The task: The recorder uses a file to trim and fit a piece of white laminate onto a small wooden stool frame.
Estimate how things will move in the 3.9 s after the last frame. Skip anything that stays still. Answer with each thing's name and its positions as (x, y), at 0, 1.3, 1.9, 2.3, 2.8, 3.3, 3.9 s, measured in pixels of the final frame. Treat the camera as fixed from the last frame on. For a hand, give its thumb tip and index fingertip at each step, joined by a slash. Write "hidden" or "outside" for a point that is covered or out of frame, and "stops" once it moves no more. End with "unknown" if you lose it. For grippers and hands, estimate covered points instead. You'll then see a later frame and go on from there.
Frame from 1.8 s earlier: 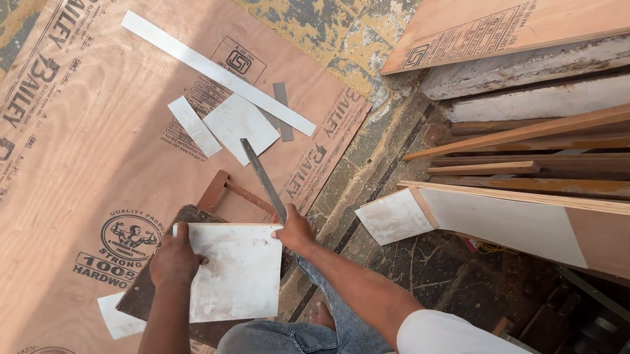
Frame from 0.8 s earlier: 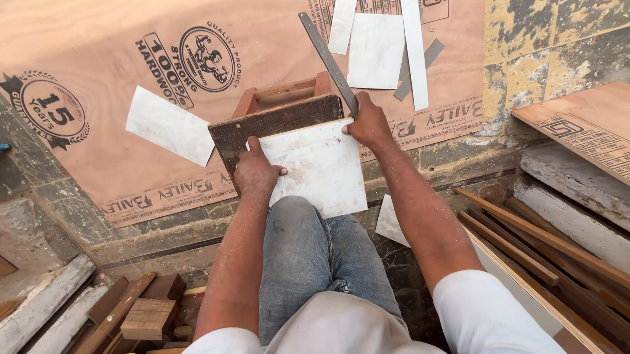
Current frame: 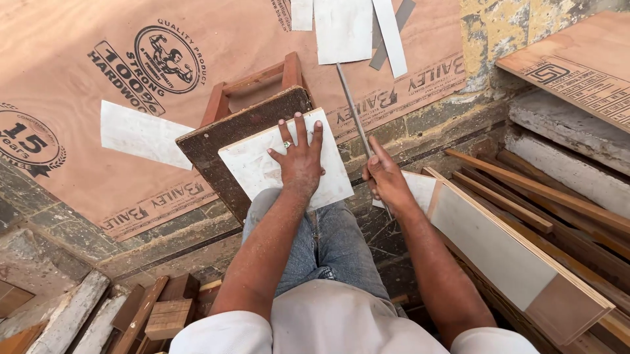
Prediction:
flat metal file: (360, 130) (350, 179) (350, 171) (352, 161) (335, 137) (343, 132) (327, 147)
small white laminated board: (285, 165) (282, 157) (281, 158) (282, 163) (282, 165) (284, 168) (273, 154)
left hand: (323, 172)/(319, 121) (319, 165)/(318, 112) (312, 149)/(321, 116) (311, 152)/(321, 119) (310, 153)/(319, 122) (315, 178)/(311, 136) (318, 190)/(293, 140)
right hand: (368, 157)/(367, 139) (354, 194)/(352, 176) (343, 151)/(341, 146) (356, 155)/(350, 148) (336, 128)/(328, 131) (354, 169)/(352, 149) (333, 185)/(335, 169)

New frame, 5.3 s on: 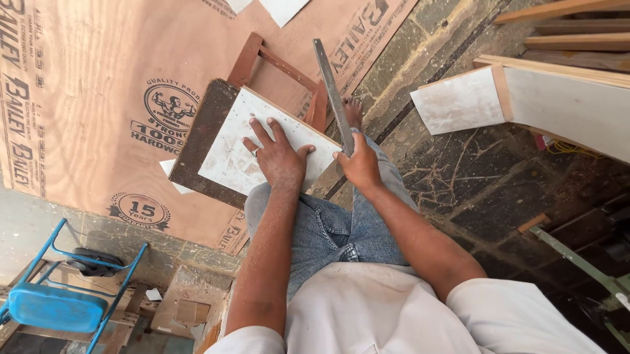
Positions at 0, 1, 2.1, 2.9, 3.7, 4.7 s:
flat metal file: (334, 98) (347, 81) outside outside (292, 20) (324, 50)
small white laminated board: (268, 146) (280, 132) (273, 90) (281, 88) (264, 84) (258, 81)
left hand: (311, 150)/(268, 118) (255, 129)/(229, 115) (268, 124)/(250, 141) (286, 78)/(260, 38) (303, 72)/(267, 13) (303, 71)/(266, 11)
right hand: (334, 155)/(348, 136) (347, 136)/(357, 118) (268, 15)/outside (295, 10)/outside (302, 32)/(307, 22) (337, 59)/(338, 50)

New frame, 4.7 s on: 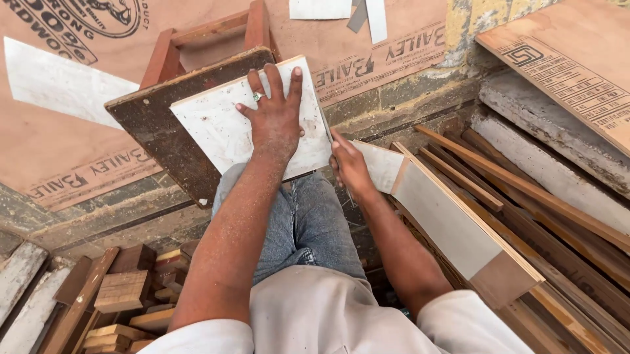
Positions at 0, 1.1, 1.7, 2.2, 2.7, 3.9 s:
flat metal file: (326, 126) (341, 163) (347, 168) (357, 174) (323, 105) (346, 106)
small white laminated board: (254, 123) (262, 123) (255, 124) (254, 122) (251, 125) (260, 146)
left hand: (302, 137)/(298, 71) (304, 135)/(299, 69) (288, 118)/(299, 72) (291, 112)/(299, 69) (287, 112)/(295, 68) (294, 121)/(295, 88)
right hand: (337, 145)/(334, 129) (350, 185)/(347, 168) (344, 157)/(339, 144) (359, 170)/(353, 155) (322, 90)/(319, 89) (343, 150)/(342, 135)

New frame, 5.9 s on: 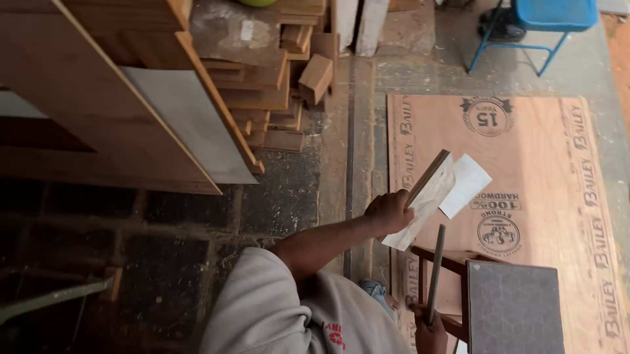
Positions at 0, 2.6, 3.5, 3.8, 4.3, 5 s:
flat metal file: (435, 275) hidden (144, 268) (182, 234) (197, 244) (194, 250)
small white laminated board: (421, 199) outside hidden hidden hidden hidden
small plywood board with smudged white laminate: outside outside outside outside (208, 323) (208, 318)
left hand: (409, 210)/(399, 205) outside (142, 264)/(148, 258) (192, 242)/(188, 242) (199, 253)/(191, 246) (196, 260)/(189, 252)
right hand: (421, 310)/(420, 310) outside (110, 266)/(116, 273) (152, 268)/(157, 272) (187, 313)/(175, 331) (193, 310)/(188, 317)

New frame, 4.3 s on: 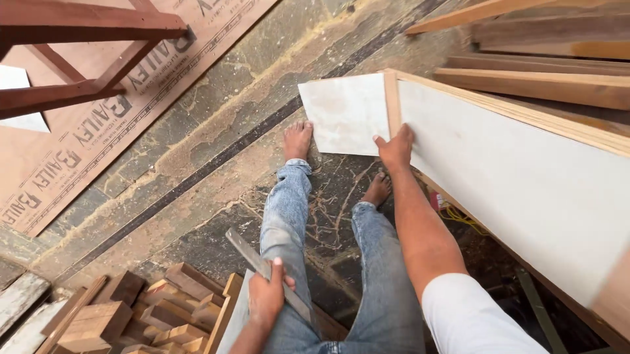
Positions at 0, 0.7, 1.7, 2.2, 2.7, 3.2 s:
flat metal file: (271, 277) (282, 273) (171, 255) (126, 285) (119, 255) (126, 252)
small plywood board with smudged white laminate: (349, 113) (344, 127) (224, 87) (76, 51) outside outside
long white laminate sheet: (512, 182) (512, 182) (512, 182) (512, 182) (512, 182) (476, 153)
left hand: (279, 259)/(285, 275) (289, 253)/(293, 269) (158, 247)/(177, 246) (109, 274)/(130, 269) (35, 260)/(60, 252) (120, 228)/(142, 230)
right hand: (376, 138)/(408, 125) (361, 143)/(376, 135) (276, 110)/(292, 72) (100, 61)/(117, 18) (380, 186)/(408, 173) (481, 175)/(519, 184)

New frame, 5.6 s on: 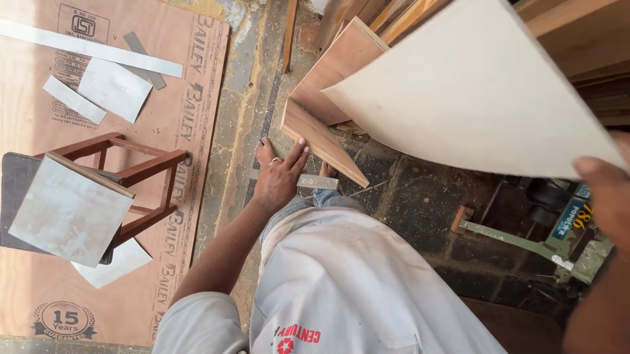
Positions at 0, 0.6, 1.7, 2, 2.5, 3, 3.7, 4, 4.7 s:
flat metal file: (302, 180) (314, 112) (195, 129) (141, 116) (96, 120) (108, 155) (113, 169) stops
small plywood board with smudged white laminate: (71, 209) (71, 209) (71, 209) (95, 204) (83, 197) (67, 207) (67, 199) (68, 199) (79, 196)
long white laminate sheet: (472, 93) (341, 60) hidden hidden hidden hidden hidden hidden hidden
long plywood plank: (323, 143) (329, 95) (344, 77) stops
left hand: (292, 178)/(307, 146) (308, 107)/(326, 77) (170, 225)/(169, 223) (152, 225)/(147, 228) (143, 218)/(137, 221) (142, 218)/(140, 222) (85, 208)/(80, 206) (90, 206)/(86, 206) (94, 206)/(93, 210)
right hand: (556, 146)/(558, 137) (384, 99)/(385, 89) (223, 149)/(222, 144) (175, 139)/(174, 128) (137, 139)/(138, 127) (143, 171)/(141, 153) (93, 137)/(81, 127) (92, 138)/(84, 130) (97, 132)/(92, 120)

